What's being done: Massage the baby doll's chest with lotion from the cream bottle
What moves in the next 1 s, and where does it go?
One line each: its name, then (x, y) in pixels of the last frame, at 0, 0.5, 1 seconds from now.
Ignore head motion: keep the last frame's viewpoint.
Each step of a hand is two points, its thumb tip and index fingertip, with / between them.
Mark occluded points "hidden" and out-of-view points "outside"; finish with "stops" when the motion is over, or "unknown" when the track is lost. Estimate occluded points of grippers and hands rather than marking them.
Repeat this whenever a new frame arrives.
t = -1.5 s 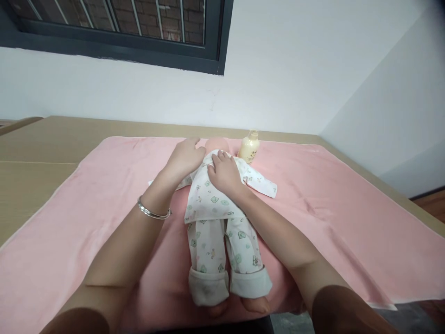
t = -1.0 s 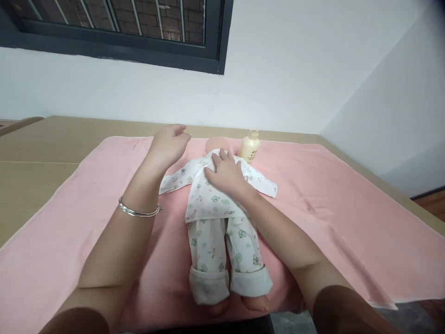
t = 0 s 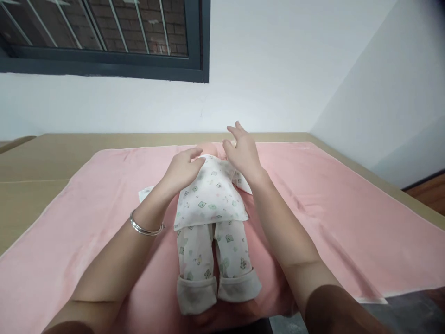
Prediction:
left hand: (203, 157)/(204, 149) (218, 119)/(224, 125) (216, 123)/(230, 131)
right hand: (227, 140)/(225, 127) (242, 141)/(236, 119) (232, 150)/(233, 132)

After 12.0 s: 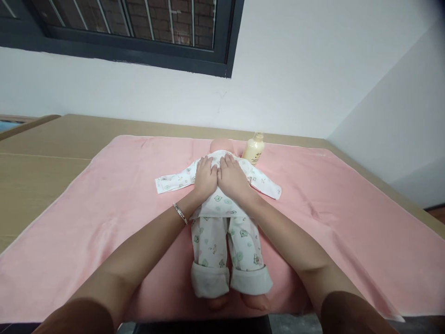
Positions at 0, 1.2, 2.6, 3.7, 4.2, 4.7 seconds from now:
left hand: (214, 166)/(214, 159) (214, 167)/(215, 159) (216, 166)/(215, 158) (221, 166)/(217, 169) (220, 162)/(216, 165) (220, 162)/(215, 164)
right hand: (220, 168)/(223, 157) (220, 170)/(216, 160) (223, 162)/(229, 157) (227, 161)/(231, 167) (227, 163)/(229, 171) (227, 161)/(230, 167)

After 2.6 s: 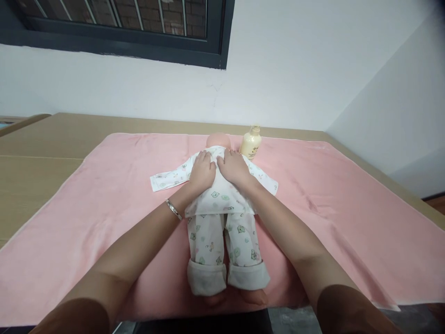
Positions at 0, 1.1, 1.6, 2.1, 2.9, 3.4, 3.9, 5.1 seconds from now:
left hand: (212, 161)/(211, 154) (217, 162)/(213, 165) (215, 158)/(211, 161) stops
right hand: (219, 157)/(225, 152) (223, 156)/(227, 163) (222, 159)/(225, 167) (222, 157)/(226, 162) (221, 159)/(224, 160) (221, 163)/(222, 164) (220, 160)/(223, 165) (220, 157)/(222, 156)

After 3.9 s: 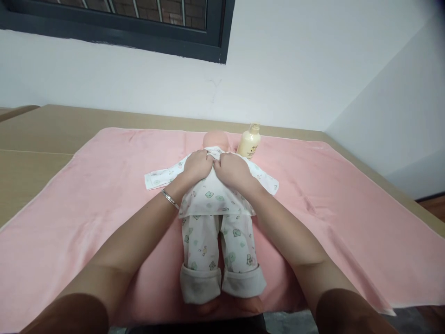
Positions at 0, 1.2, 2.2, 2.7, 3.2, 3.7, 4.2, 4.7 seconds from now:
left hand: (209, 156)/(210, 160) (209, 155)/(210, 157) (214, 161)/(214, 167) (213, 162)/(211, 166) (213, 156)/(209, 162) (211, 157)/(212, 159) (216, 162)/(216, 157) (215, 159)/(213, 159)
right hand: (217, 159)/(220, 164) (218, 155)/(219, 155) (219, 154)/(223, 158) (220, 155)/(223, 159) (220, 155)/(221, 160) (220, 157)/(220, 159) (219, 155)/(220, 155) (220, 158)/(221, 161)

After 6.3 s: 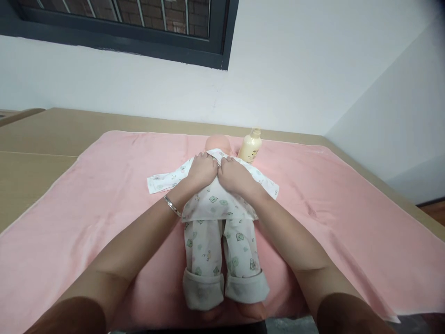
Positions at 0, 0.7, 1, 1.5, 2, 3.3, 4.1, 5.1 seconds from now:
left hand: (214, 163)/(213, 167) (211, 160)/(212, 165) (211, 161)/(212, 165) (210, 160)/(211, 156) (208, 160)/(211, 157) (231, 131)/(235, 130) (237, 106)/(244, 116) (201, 122)/(219, 122)
right hand: (221, 166)/(222, 164) (222, 162)/(222, 165) (221, 160)/(223, 161) (222, 158)/(220, 148) (221, 161)/(219, 151) (253, 135)/(255, 115) (253, 139)/(249, 122) (248, 142)/(249, 126)

